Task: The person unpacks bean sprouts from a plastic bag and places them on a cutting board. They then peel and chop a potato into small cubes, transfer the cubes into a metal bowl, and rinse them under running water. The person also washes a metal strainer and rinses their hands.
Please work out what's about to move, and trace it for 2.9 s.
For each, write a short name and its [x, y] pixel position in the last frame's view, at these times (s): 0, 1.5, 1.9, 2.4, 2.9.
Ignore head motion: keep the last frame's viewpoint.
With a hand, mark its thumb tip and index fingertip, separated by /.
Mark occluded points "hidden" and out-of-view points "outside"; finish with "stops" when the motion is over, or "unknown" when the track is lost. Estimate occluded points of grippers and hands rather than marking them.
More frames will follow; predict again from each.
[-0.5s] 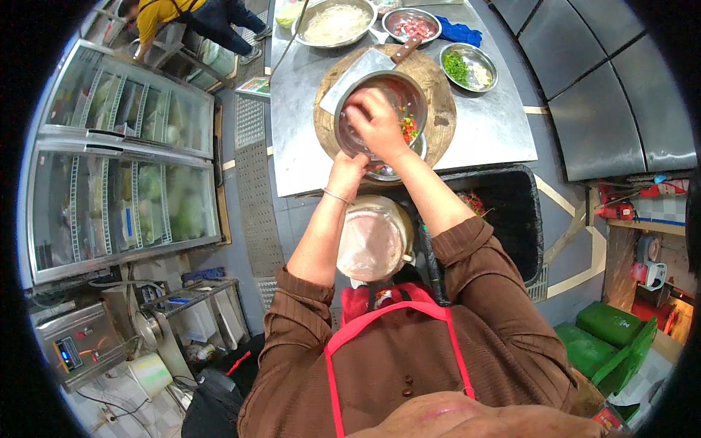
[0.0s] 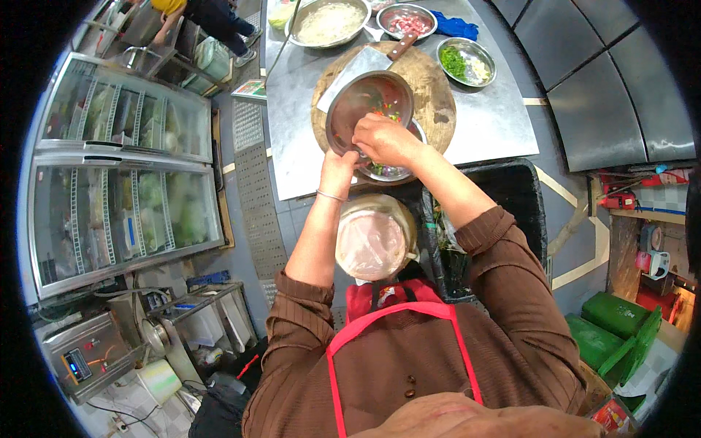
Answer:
large stainless steel bowl: [369, 113] [373, 111] [369, 107] [345, 113] [344, 110]
left hand: [355, 153]/[358, 136] [354, 150]/[350, 129] [349, 139]/[351, 130] [337, 142]/[355, 136] [337, 139]/[354, 129]
right hand: [365, 137]/[356, 131] [372, 139]/[366, 131] [366, 141]/[363, 132] [370, 164]/[368, 155] [397, 142]/[398, 132]

